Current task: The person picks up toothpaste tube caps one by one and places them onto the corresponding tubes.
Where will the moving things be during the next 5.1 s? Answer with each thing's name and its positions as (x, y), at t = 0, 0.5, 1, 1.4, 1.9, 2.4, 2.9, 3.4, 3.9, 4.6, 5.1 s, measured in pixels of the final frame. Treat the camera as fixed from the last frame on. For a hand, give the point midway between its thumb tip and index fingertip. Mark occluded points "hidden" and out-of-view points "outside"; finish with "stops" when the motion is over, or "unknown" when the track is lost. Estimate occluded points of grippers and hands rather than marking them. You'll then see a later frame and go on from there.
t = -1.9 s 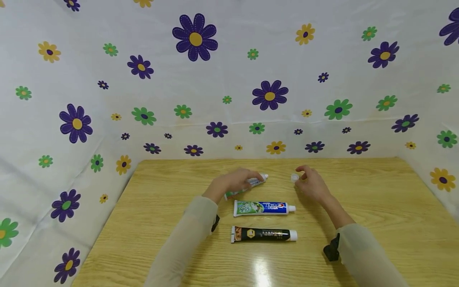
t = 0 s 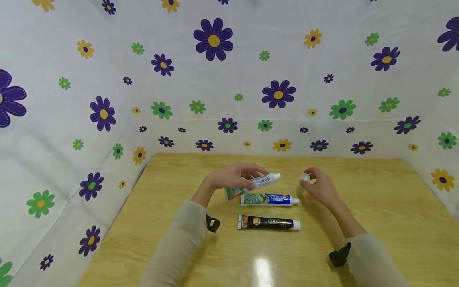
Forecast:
white and green toothpaste tube: (253, 184) (251, 197) (250, 202) (252, 203) (254, 204) (257, 206) (259, 207) (260, 209) stops
white toothpaste cap: (305, 177) (302, 185) (304, 191) (298, 198) (298, 201) (298, 203) (293, 206) (291, 208) (289, 210) stops
left hand: (254, 178) (252, 186) (248, 192) (253, 198) (253, 198) (255, 199) (257, 200) (259, 203) stops
right hand: (291, 175) (287, 183) (287, 188) (286, 196) (286, 199) (284, 200) (280, 205) (277, 207) (275, 209) (274, 209) (274, 205)

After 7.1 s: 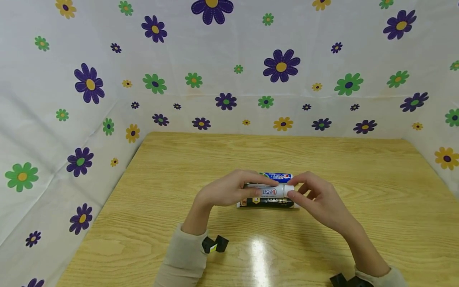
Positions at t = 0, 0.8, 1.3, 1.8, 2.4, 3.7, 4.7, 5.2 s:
right hand: (278, 188) (278, 193) (277, 197) (276, 190) stops

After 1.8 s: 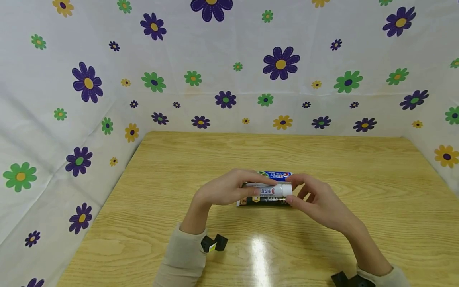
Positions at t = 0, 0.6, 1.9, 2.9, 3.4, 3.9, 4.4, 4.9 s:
white and green toothpaste tube: (257, 191) (259, 192) (259, 191) (258, 191) (261, 191) (263, 189) (263, 187) (266, 185)
white toothpaste cap: (287, 189) (288, 191) (288, 191) (288, 190) (290, 189) (291, 187) (292, 184) (294, 181)
right hand: (276, 188) (277, 190) (277, 190) (276, 190) (277, 190) (277, 187) (277, 182) (279, 177)

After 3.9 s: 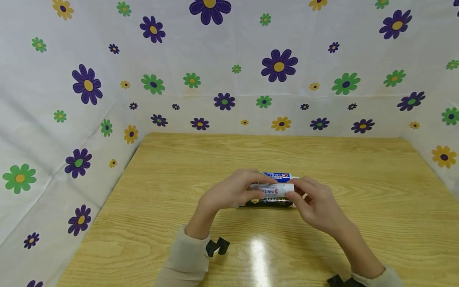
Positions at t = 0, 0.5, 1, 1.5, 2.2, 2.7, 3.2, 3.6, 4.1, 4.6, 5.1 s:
white and green toothpaste tube: (261, 191) (261, 188) (264, 187) (266, 185) (267, 184) (269, 183) (269, 182) (270, 179) (270, 170) (271, 156) (268, 156)
white toothpaste cap: (289, 188) (290, 185) (292, 183) (295, 182) (295, 181) (296, 182) (297, 180) (303, 178) (305, 168) (301, 156) (296, 155)
left hand: (261, 186) (262, 183) (264, 181) (266, 180) (265, 181) (266, 180) (265, 179) (254, 175) (241, 165) (243, 153) (241, 152)
right hand: (275, 188) (276, 184) (278, 178) (281, 176) (282, 174) (283, 174) (283, 172) (290, 169) (290, 162) (287, 152) (283, 151)

